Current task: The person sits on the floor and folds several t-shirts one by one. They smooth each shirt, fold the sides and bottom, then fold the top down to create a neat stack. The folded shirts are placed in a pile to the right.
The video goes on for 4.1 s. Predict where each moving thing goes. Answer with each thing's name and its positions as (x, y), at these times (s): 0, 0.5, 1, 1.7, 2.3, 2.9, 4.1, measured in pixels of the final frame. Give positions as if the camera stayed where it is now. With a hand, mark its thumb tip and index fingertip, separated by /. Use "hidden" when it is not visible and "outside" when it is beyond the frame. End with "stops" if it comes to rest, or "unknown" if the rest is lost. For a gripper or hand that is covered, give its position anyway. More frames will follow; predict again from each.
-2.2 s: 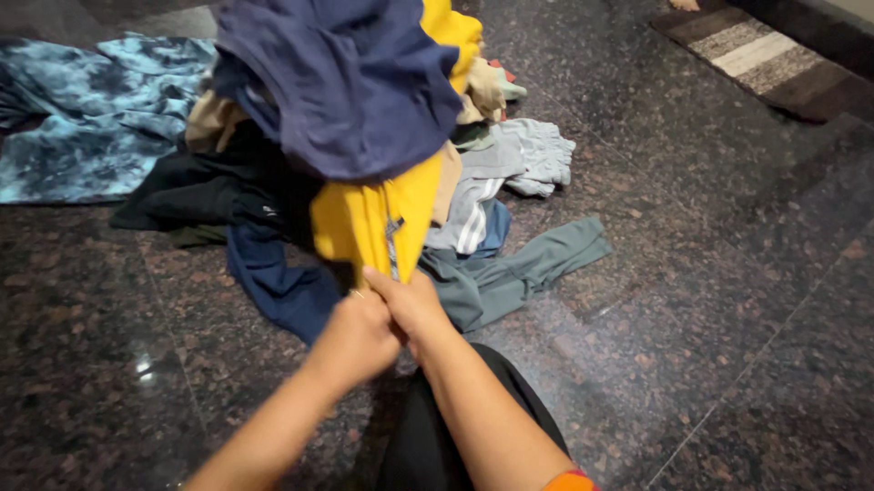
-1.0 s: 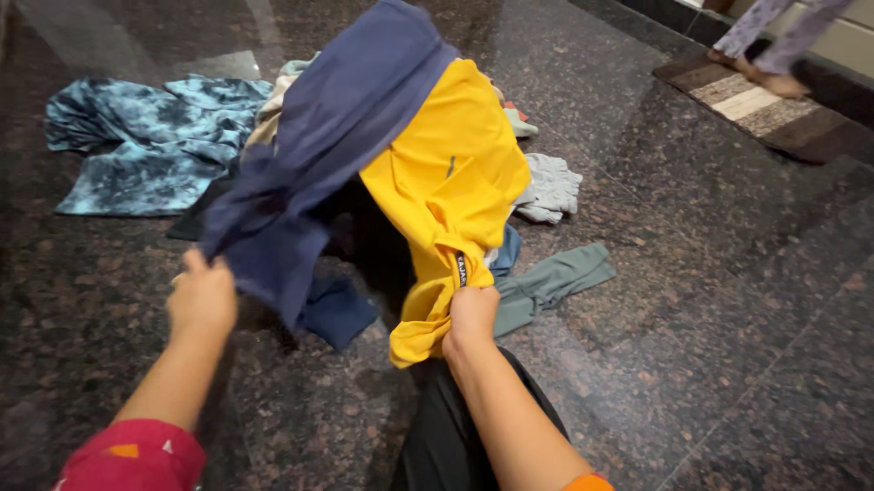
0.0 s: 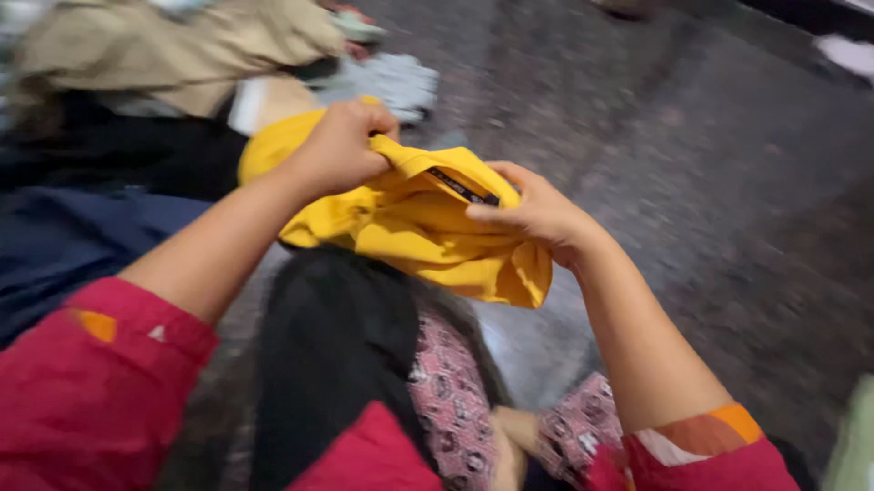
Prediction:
yellow t-shirt: (410, 218) (564, 296) (605, 296) (531, 305) (509, 292) (628, 353) (628, 338)
left hand: (399, 163)/(396, 149) (524, 298)/(527, 277) (454, 172)/(466, 162) (520, 302)/(518, 302) (555, 373)/(586, 329) (477, 284)/(475, 285) (426, 257)/(438, 246)
right hand: (476, 218)/(474, 180) (810, 322)/(799, 301) outside (616, 331)/(637, 289) (625, 358)/(617, 339) outside outside

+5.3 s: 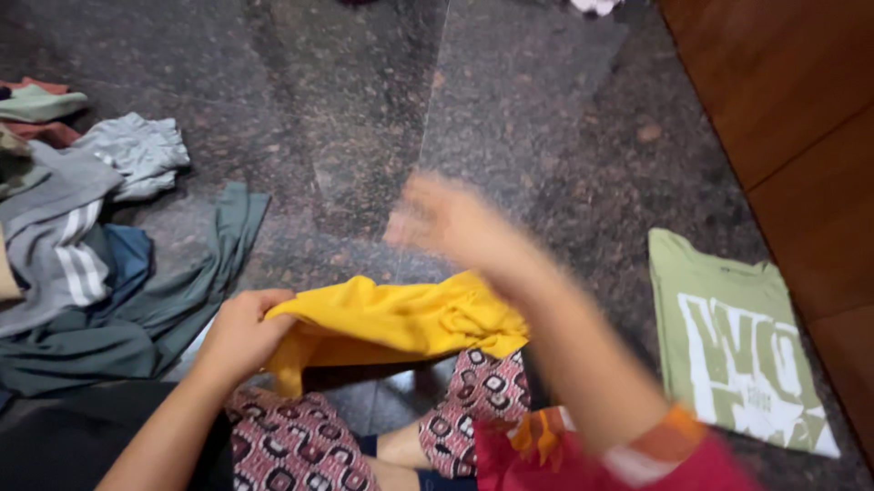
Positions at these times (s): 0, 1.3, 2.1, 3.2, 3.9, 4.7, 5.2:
yellow t-shirt: (396, 322) (442, 128) (423, 223) (426, 233) (418, 235) (421, 239) (427, 232)
left hand: (289, 316)/(297, 305) (207, 11)/outside (253, 310)/(266, 303) (279, 323)/(280, 323) (277, 323)/(278, 326) (272, 322)/(274, 321) (268, 312)/(278, 303)
right hand: (394, 218)/(402, 166) (674, 79)/(668, 50) (585, 298)/(587, 284) (633, 286)/(639, 279) (574, 282)/(580, 278) (563, 308)/(590, 316) (596, 269)/(600, 275)

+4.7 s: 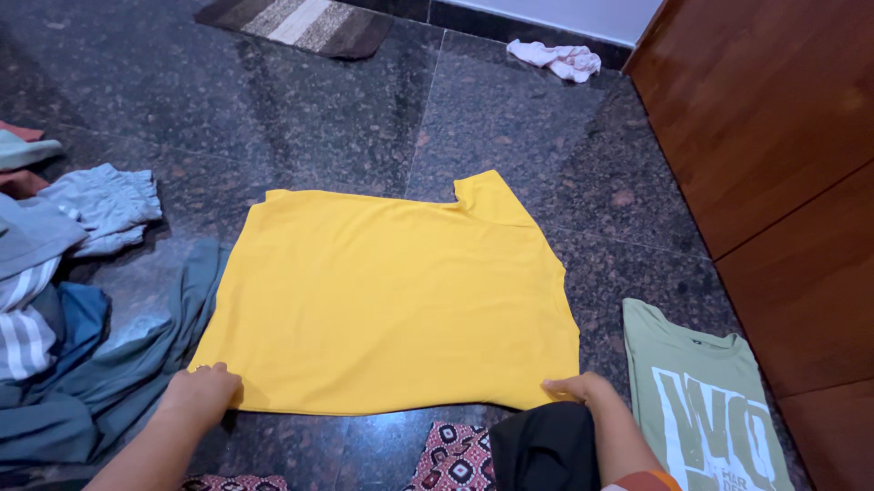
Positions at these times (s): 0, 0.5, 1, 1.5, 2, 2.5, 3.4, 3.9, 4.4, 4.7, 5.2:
yellow t-shirt: (393, 303) (399, 298) (402, 302) (399, 281) (399, 273) (404, 275) (400, 315) (389, 330) (392, 330) (390, 330) (385, 327)
left hand: (228, 391)/(232, 390) (225, 382)/(237, 371) (222, 389)/(229, 384) (246, 314)/(243, 305) (246, 321)/(232, 293) (233, 331)/(235, 312) (227, 383)/(185, 354) (243, 351)/(233, 345) (264, 354)/(256, 355) (277, 371)/(260, 348) (283, 378)/(267, 337)
right hand: (536, 379)/(563, 386) (568, 341)/(572, 345) (562, 361)/(581, 353) (573, 309)/(571, 309) (566, 329)/(575, 317) (575, 358)/(578, 360) (592, 385)/(597, 393) (517, 347)/(530, 326) (524, 313)/(533, 300) (530, 338)/(532, 331) (538, 355)/(541, 328)

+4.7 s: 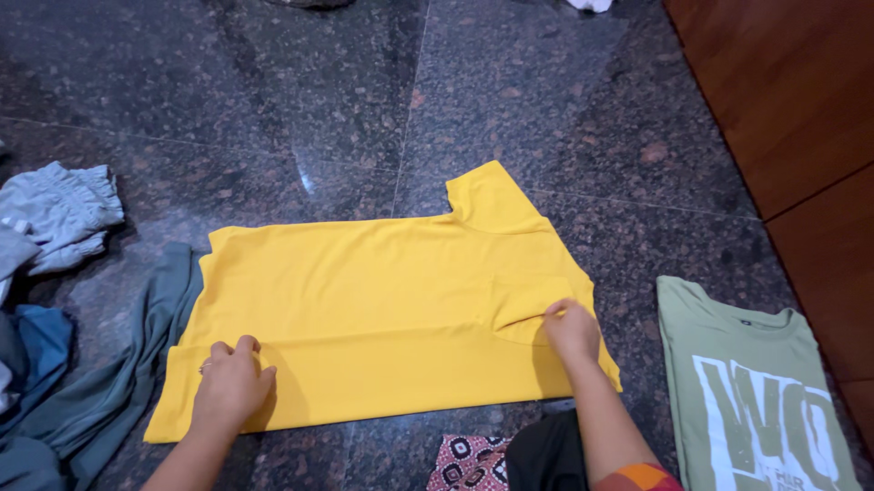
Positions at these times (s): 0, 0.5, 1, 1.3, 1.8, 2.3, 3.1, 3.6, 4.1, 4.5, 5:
yellow t-shirt: (391, 316) (386, 314) (369, 316) (367, 318) (376, 318) (395, 318) (361, 302) (376, 314) (386, 341) (385, 344) (378, 345)
left hand: (272, 369)/(251, 345) (279, 376)/(258, 334) (485, 298)/(485, 265) (502, 286)/(490, 267) (469, 357)/(462, 317) (272, 346)/(252, 306) (241, 272)/(237, 238) (210, 273)/(215, 258) (204, 348)/(213, 329) (256, 333)/(247, 292) (264, 349)/(260, 300)
right hand: (547, 315)/(549, 308) (556, 333)/(559, 303) (539, 342)/(545, 344) (521, 351)/(530, 333) (491, 332)/(479, 297) (523, 320)/(543, 283) (475, 197)/(451, 180) (552, 228)/(544, 209) (568, 334)/(564, 334) (557, 299)/(580, 298) (575, 316)/(590, 322)

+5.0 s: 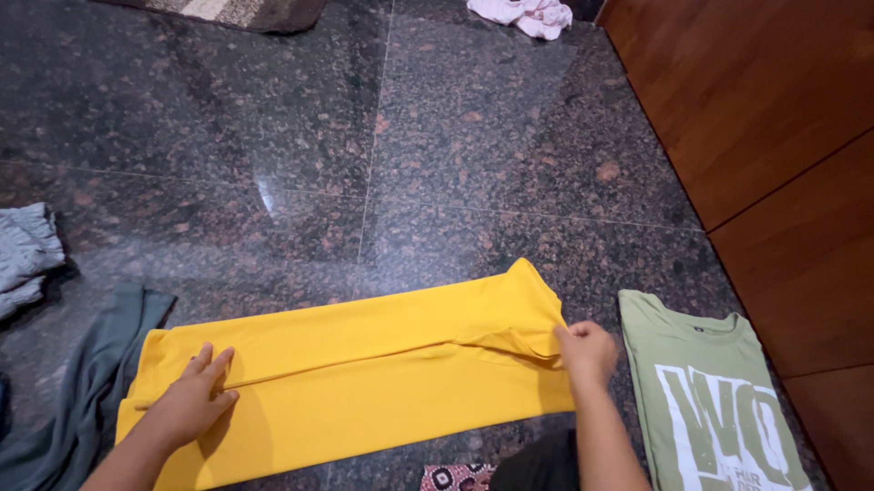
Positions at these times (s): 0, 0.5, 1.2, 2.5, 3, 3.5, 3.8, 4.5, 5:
yellow t-shirt: (362, 375) (356, 375) (382, 371) (437, 353) (459, 350) (454, 352) (455, 351) (474, 339) (588, 362)
left hand: (241, 389)/(234, 338) (238, 395)/(234, 339) (181, 378)/(157, 372) (369, 300)/(344, 270) (463, 341)/(457, 319) (367, 381)/(345, 359) (365, 385)/(344, 357) (433, 337)/(429, 325) (645, 432)/(646, 419)
right hand: (551, 331)/(565, 336) (518, 344)/(524, 335) (475, 351)/(483, 345) (506, 326)/(493, 317) (521, 318)/(522, 295) (531, 342)/(546, 314) (542, 353)/(552, 319) (480, 327)/(483, 323) (648, 349)/(608, 317)

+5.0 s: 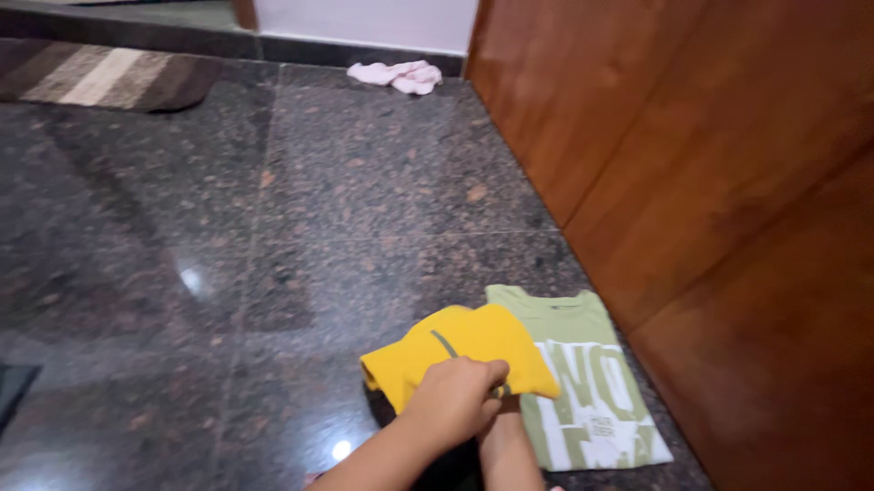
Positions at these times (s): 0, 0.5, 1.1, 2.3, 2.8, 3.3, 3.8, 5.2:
yellow t-shirt: (462, 355) (578, 309) (561, 389) (563, 385) (573, 379) (573, 379) (573, 379) hidden
left hand: (491, 395)/(491, 384) (604, 391)/(603, 378) (511, 407)/(512, 399) (536, 432)/(535, 438) (485, 418)/(492, 405) outside/(280, 472) outside outside
right hand: (506, 331)/(473, 312) (640, 337)/(606, 309) (592, 440)/(594, 432) (561, 460)/(559, 439) (742, 480)/outside outside/(271, 474) unknown

